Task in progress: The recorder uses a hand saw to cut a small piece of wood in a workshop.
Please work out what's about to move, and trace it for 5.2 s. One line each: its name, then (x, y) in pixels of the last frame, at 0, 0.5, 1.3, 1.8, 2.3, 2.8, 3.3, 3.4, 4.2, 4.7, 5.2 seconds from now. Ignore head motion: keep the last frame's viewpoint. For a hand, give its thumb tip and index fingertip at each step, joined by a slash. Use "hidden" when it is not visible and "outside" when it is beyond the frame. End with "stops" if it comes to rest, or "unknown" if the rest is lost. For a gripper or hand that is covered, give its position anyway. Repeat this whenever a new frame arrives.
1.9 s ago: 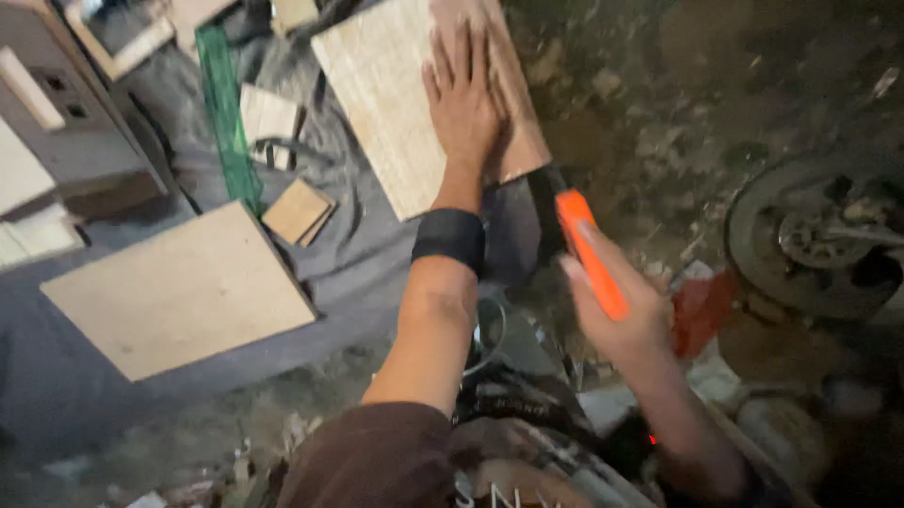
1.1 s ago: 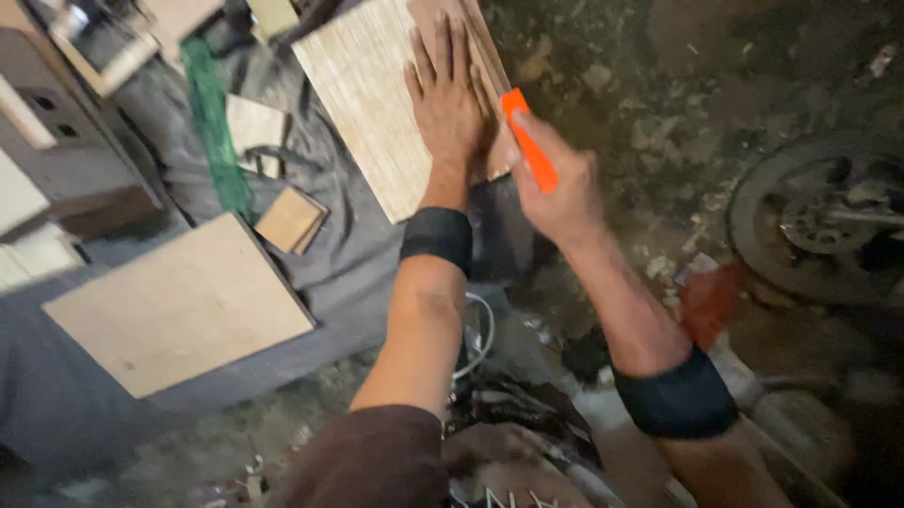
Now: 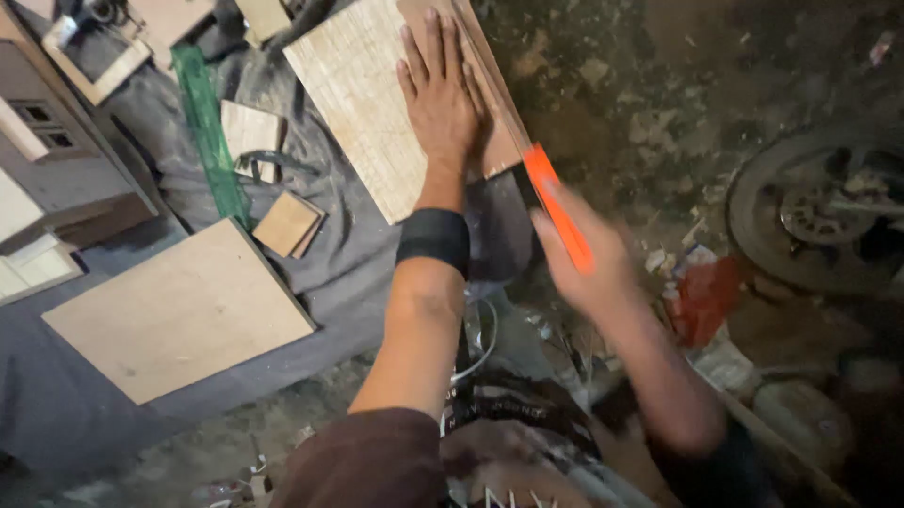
hand saw with orange handle: (533, 152) (502, 106) (501, 87) (561, 195) (555, 196) (554, 176) (550, 162) (523, 107) (543, 126) (540, 119) (534, 116)
reddish-brown plywood strip: (479, 82) (470, 64) (462, 50) (477, 63) (478, 73) (486, 69) (484, 74) (485, 79) (495, 70) (479, 68) (479, 68)
left hand: (467, 68)/(449, 19) (469, 66)/(448, 17) (475, 67)/(451, 20) (470, 68)/(451, 19) (473, 69)/(452, 20) (476, 72)/(456, 25) (480, 74)/(458, 26) (480, 74)/(459, 25) (484, 75)/(464, 28) (442, 34)/outside (440, 31)/outside
right hand: (542, 230)/(553, 189) (506, 161)/(512, 122) (502, 137)/(509, 98) (568, 250)/(578, 213) (558, 246)/(568, 211) (559, 222)/(565, 190) (557, 214)/(565, 181) (536, 174)/(542, 142) (541, 181)/(547, 141) (547, 168)/(568, 109) (539, 169)/(558, 114)

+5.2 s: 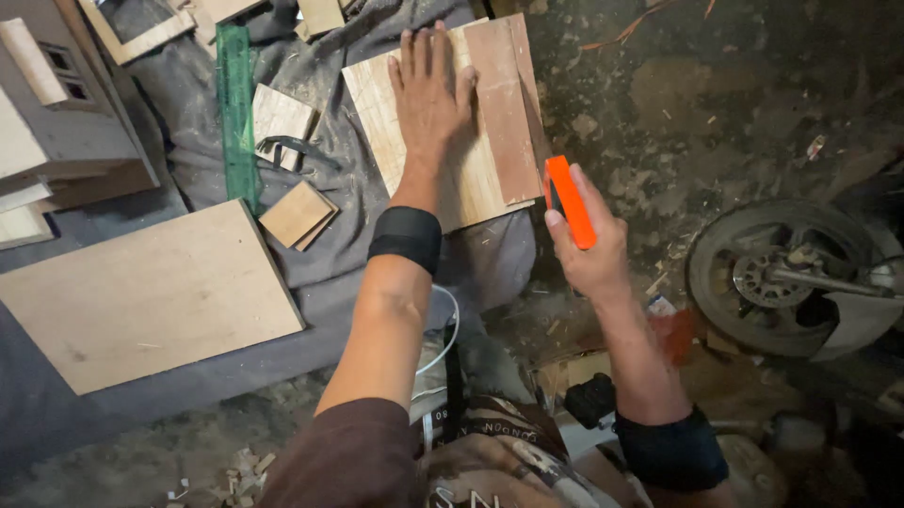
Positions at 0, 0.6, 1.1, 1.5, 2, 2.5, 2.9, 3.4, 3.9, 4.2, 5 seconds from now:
hand saw with orange handle: (554, 164) (537, 156) (571, 191) (567, 222) (551, 188) (553, 172) (577, 225) (534, 146) (534, 160) (555, 194) (537, 162)
left hand: (469, 71)/(439, 26) (507, 119)/(494, 75) (505, 112)/(494, 69) (501, 107)/(490, 62) (497, 111)/(485, 66) (499, 104)/(489, 59) (504, 112)/(493, 65) stops
right hand: (551, 212)/(575, 165) (536, 210)/(557, 165) (582, 239)/(600, 203) (572, 276)/(593, 235) (559, 230)/(574, 192) (557, 218)/(569, 180) (587, 263)/(600, 223) (536, 193)/(552, 153) (540, 222)/(559, 179) (552, 241)/(569, 201) (536, 203)/(556, 161)

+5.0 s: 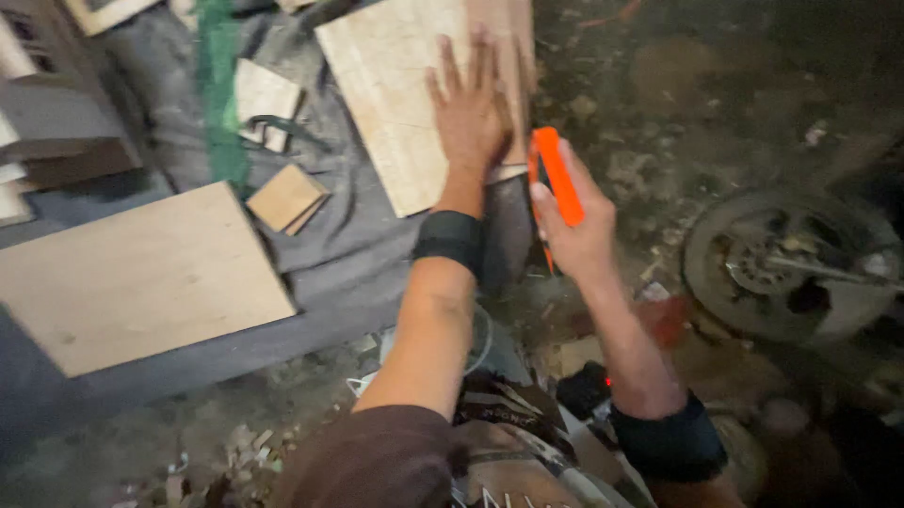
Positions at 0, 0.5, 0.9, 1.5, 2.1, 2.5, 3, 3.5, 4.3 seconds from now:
hand saw with orange handle: (541, 137) (543, 129) (582, 223) (575, 227) (550, 153) (549, 173) (547, 152) (556, 139) (607, 231)
reddish-brown plywood strip: (508, 73) (503, 71) (504, 72) (502, 70) (504, 77) (499, 66) (499, 63) (494, 44) (487, 47)
left hand: (500, 82)/(489, 32) (503, 88)/(485, 36) (502, 87)/(480, 45) (497, 80)/(477, 33) (499, 91)/(478, 46) (494, 76)/(484, 23) (499, 68)/(484, 21) (499, 62)/(487, 11) (524, 80)/(490, 17)
right hand: (538, 181)/(561, 136) (548, 176)/(561, 135) (581, 287)/(597, 239) (580, 265)/(594, 220) (560, 201)/(576, 160) (554, 241)/(576, 193) (551, 212)/(571, 170) (561, 199)/(579, 156) (621, 294)/(640, 253)

